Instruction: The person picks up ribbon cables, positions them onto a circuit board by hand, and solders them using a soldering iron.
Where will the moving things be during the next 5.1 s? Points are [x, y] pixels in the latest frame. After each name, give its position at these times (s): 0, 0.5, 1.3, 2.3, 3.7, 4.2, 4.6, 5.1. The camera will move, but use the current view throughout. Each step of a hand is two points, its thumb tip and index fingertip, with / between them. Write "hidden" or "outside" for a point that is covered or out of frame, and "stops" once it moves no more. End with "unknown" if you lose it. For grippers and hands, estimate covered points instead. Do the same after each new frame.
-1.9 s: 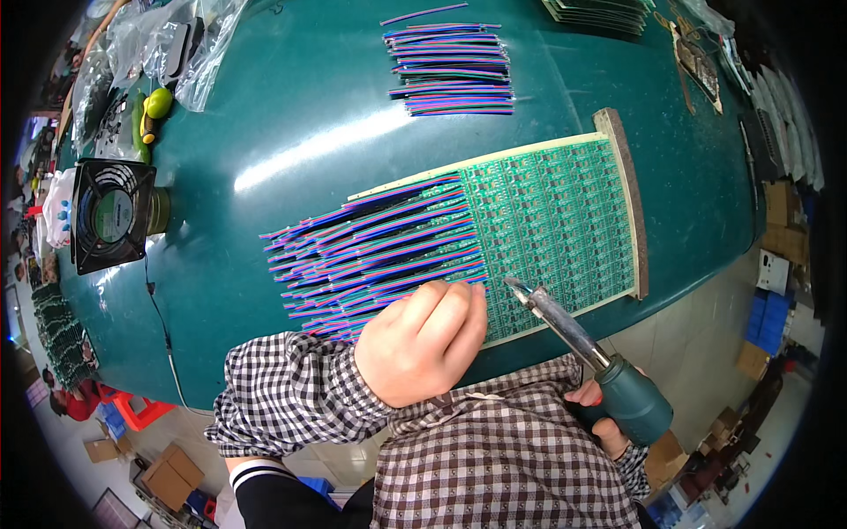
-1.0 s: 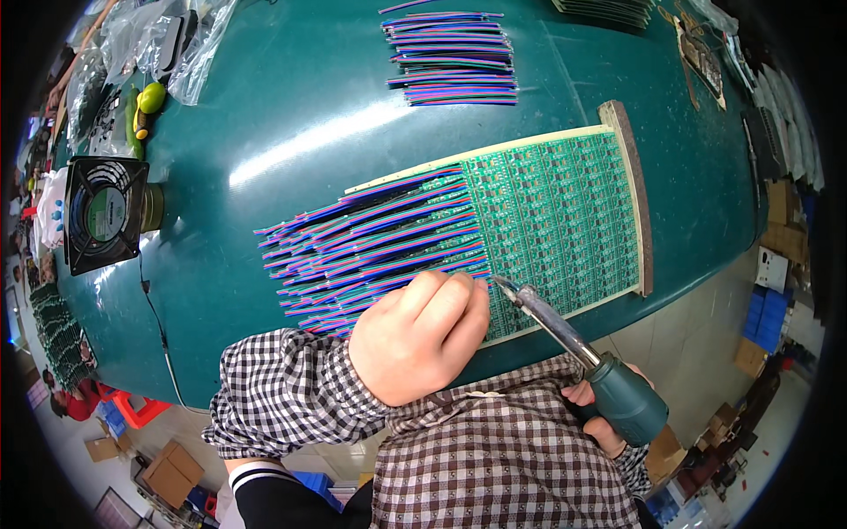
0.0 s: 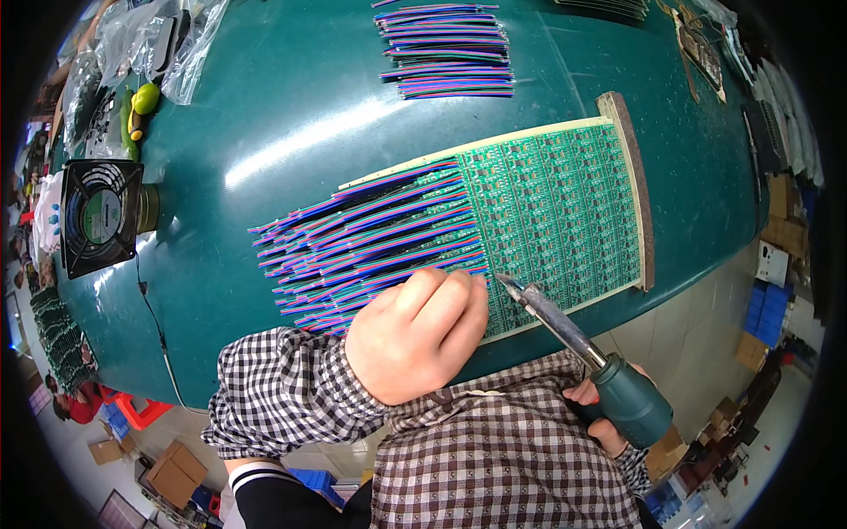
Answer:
green soldering gun: [615, 380] [611, 379] [616, 380] [616, 382] [654, 345] [692, 308] [694, 299] [679, 315]
short multicolored ribbon cable: [457, 270] [457, 271] [457, 273] [457, 275] [450, 277] [451, 289] stops
short multicolored ribbon cable: hidden hidden hidden hidden hidden hidden [472, 84] [447, 89]
left hand: [452, 323]/[477, 282] [455, 320]/[477, 280] [454, 322]/[478, 283] [456, 313]/[478, 281] [451, 319]/[476, 282] [459, 100]/[461, 90] [461, 93]/[466, 78] [451, 94]/[461, 83]
right hand: [577, 434]/[586, 379] [576, 430]/[580, 385] [579, 433]/[582, 385] [576, 436]/[582, 385] [641, 396]/[607, 358] [697, 343]/[660, 297] [697, 340]/[659, 290] [680, 357]/[644, 308]

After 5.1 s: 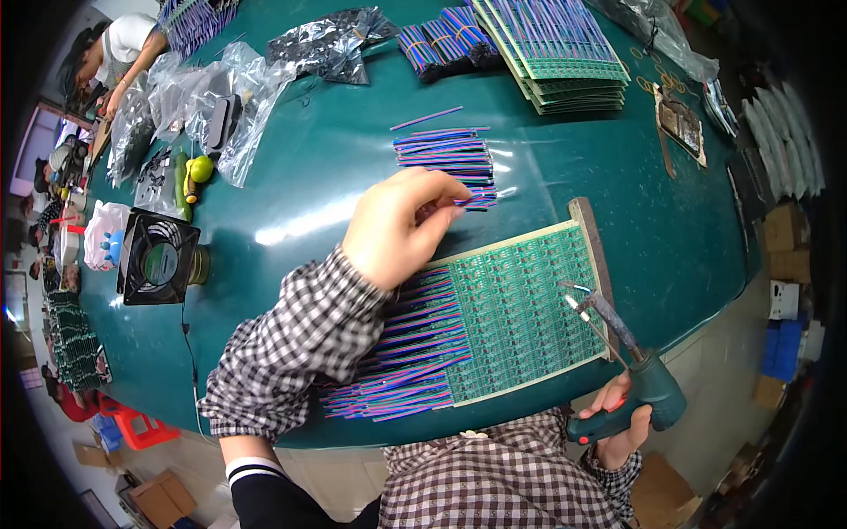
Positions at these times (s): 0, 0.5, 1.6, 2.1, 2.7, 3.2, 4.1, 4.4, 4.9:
green soldering gun: [648, 376] [631, 404] [583, 436] [586, 438] stops
short multicolored ribbon cable: [447, 205] [452, 354] stops
left hand: [450, 209]/[458, 200] [456, 391]/[470, 361] [455, 387]/[465, 361] stops
right hand: [647, 411]/[618, 373] [624, 446]/[594, 404] [547, 477]/[555, 445] [548, 480]/[560, 441] [549, 482]/[562, 441] [549, 483]/[562, 443] [547, 482]/[557, 450] [548, 482]/[557, 450] [552, 481]/[561, 440]

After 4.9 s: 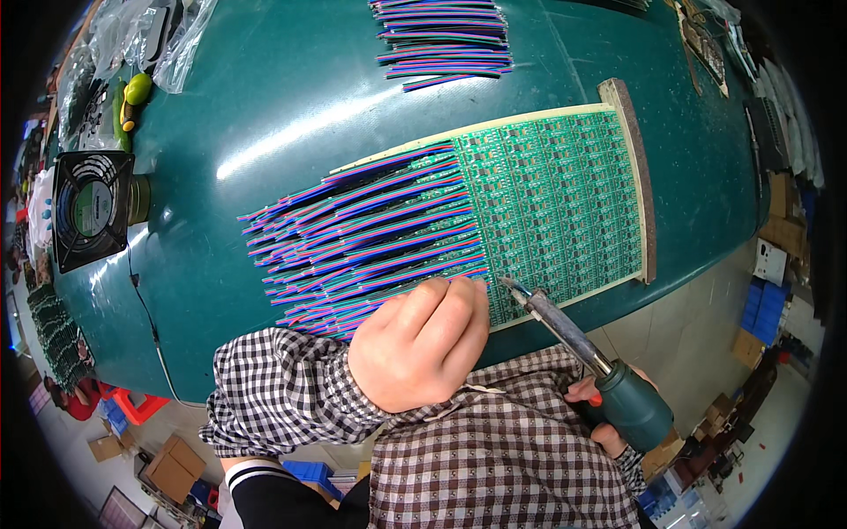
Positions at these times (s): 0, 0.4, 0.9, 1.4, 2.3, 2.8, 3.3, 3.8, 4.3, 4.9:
green soldering gun: [619, 385] [616, 386] [614, 385] [627, 380] [695, 291] [690, 315] [677, 342] [628, 382] [614, 384] [617, 385]
short multicolored ribbon cable: [453, 278] [453, 279] [454, 281] [452, 279] [454, 297] [454, 297] [454, 297] hidden hidden hidden
short multicolored ribbon cable: hidden hidden hidden hidden [477, 76] [436, 55] [454, 286] stops
left hand: [454, 318]/[478, 285] [459, 313]/[472, 287] [463, 313]/[472, 289] [459, 318]/[473, 286] [450, 89]/[454, 76] [422, 77]/[457, 52] [456, 330]/[484, 289] stops
right hand: [580, 435]/[584, 381] [576, 438]/[592, 375] [574, 438]/[588, 380] [593, 434]/[591, 378] [701, 334]/[656, 287] [692, 357]/[651, 311] [674, 392]/[636, 334] [601, 434]/[601, 379] [578, 433]/[583, 389] [583, 435]/[585, 390]

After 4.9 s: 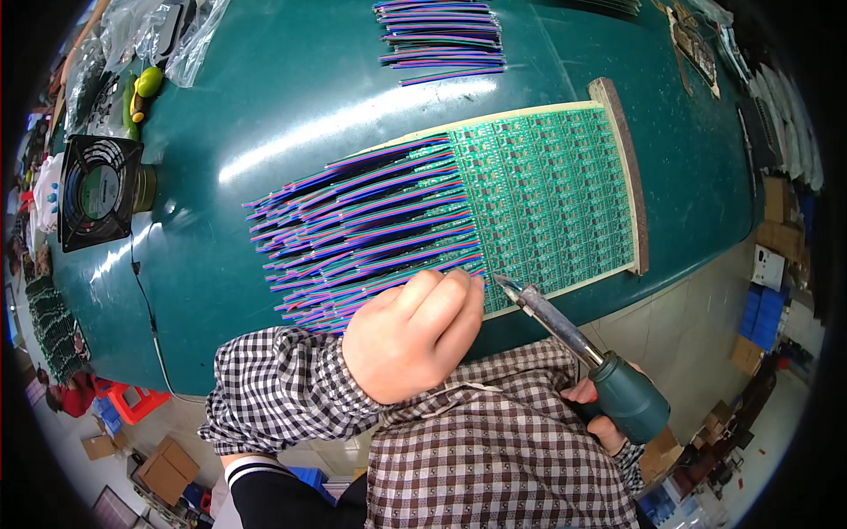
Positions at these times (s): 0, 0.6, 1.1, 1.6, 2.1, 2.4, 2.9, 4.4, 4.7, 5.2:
left hand: [450, 323]/[477, 280] [452, 323]/[476, 282] [448, 321]/[475, 280] [454, 320]/[471, 288] [453, 320]/[469, 289] [453, 320]/[469, 288] [454, 317]/[470, 287] [457, 322]/[471, 297] stops

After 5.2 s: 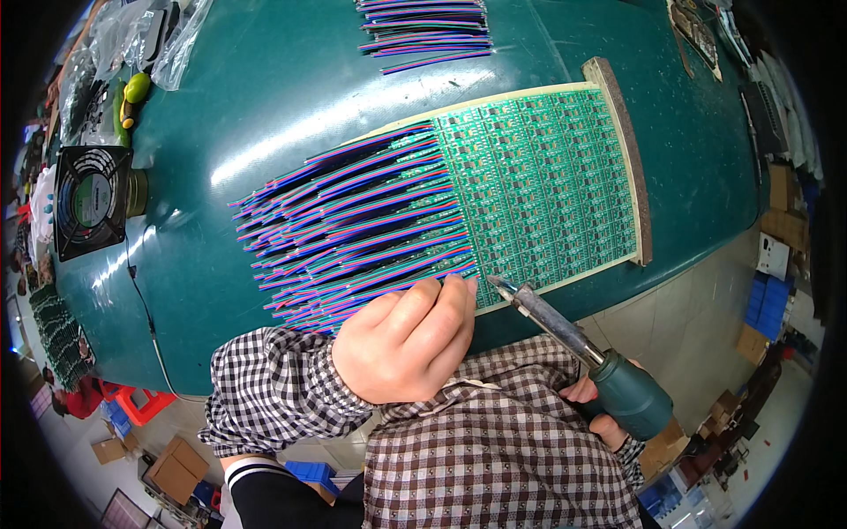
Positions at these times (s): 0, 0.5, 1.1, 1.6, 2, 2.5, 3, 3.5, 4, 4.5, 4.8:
green soldering gun: [613, 374] [612, 373] [631, 365] [789, 172] [774, 212] [636, 360] [620, 368] [617, 369] [614, 369] [621, 369] [626, 368]
left hand: [450, 316]/[461, 290] [436, 323]/[467, 289] [441, 321]/[468, 286] [431, 306]/[436, 297] [443, 291]/[435, 280] [457, 287]/[443, 282] stops
right hand: [582, 429]/[578, 384] [582, 428]/[578, 383] [615, 425]/[598, 372] [771, 155]/[760, 144] [759, 196]/[748, 174] [628, 408]/[596, 358] [585, 417]/[577, 382] [584, 424]/[582, 377] [582, 417]/[578, 384] [586, 419]/[579, 388] [598, 423]/[581, 384]

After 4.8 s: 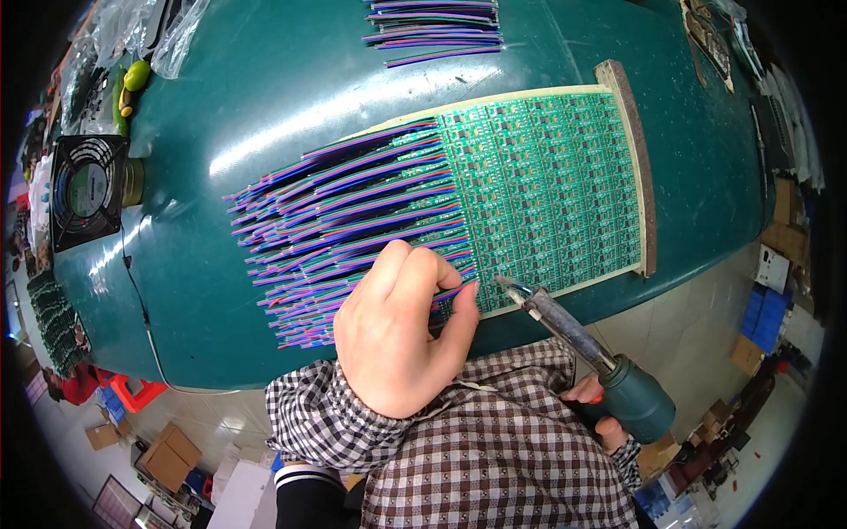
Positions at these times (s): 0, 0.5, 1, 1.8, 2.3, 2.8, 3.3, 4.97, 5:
green soldering gun: [623, 380] [650, 360] [698, 299] [711, 220] [709, 239] [703, 254] [703, 288] [718, 277] [710, 285]
short multicolored ribbon cable: hidden hidden hidden hidden outside [379, 28] [405, 156] [431, 251] [433, 251]
left hand: [457, 290]/[442, 287] [457, 293]/[441, 292] [418, 329]/[409, 284] [451, 28]/[455, 15] [451, 9]/outside [380, 33]/[388, 33] [409, 176]/[405, 144] [414, 283]/[448, 258] [409, 282]/[441, 257]
right hand: [592, 433]/[577, 392] [636, 409]/[600, 366] [707, 344]/[659, 287] [717, 247]/[677, 221] [716, 258]/[678, 236] [716, 282]/[674, 249] [712, 316]/[667, 281] [728, 312]/[695, 256] [713, 329]/[678, 266]

